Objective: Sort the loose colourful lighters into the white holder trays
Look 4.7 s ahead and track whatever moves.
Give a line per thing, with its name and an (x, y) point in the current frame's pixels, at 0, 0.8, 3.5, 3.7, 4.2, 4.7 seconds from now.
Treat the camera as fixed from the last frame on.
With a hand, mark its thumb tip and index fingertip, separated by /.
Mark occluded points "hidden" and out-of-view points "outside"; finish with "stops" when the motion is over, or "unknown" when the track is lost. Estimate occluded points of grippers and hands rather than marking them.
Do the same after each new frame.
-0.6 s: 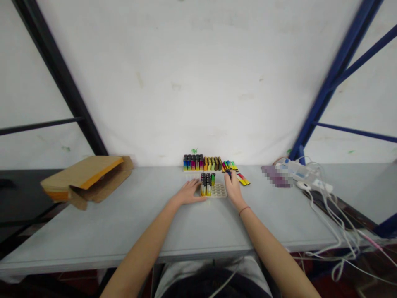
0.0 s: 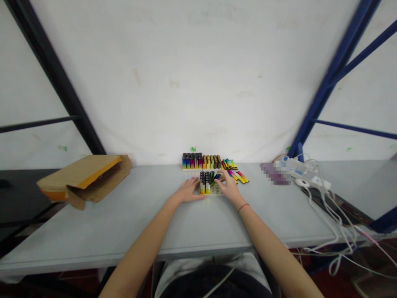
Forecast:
blue gradient lighter: hidden (228, 177) hidden (221, 176) (214, 181) (213, 182)
right hand: (216, 180)/(215, 174) (230, 179)/(231, 179) unknown

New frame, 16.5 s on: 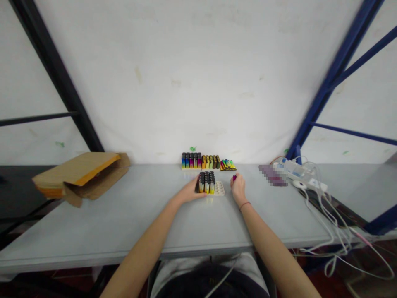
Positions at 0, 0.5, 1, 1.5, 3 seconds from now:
magenta and yellow lighter: hidden (234, 179) (233, 173) (218, 176) (216, 177)

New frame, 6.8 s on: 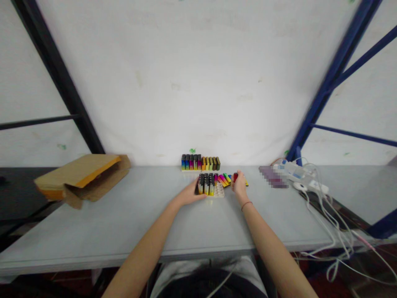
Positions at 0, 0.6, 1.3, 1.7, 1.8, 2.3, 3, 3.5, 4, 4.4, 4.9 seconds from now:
red and yellow lighter: hidden (229, 177) (220, 178) (217, 180) stops

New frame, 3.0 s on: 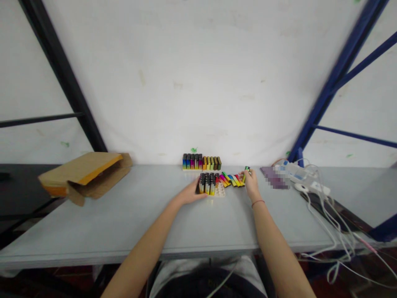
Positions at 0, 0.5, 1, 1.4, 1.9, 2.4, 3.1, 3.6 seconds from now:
green and yellow lighter: (246, 174) (244, 177) (245, 177) (245, 177) (244, 177) (234, 179) (217, 183) (217, 183)

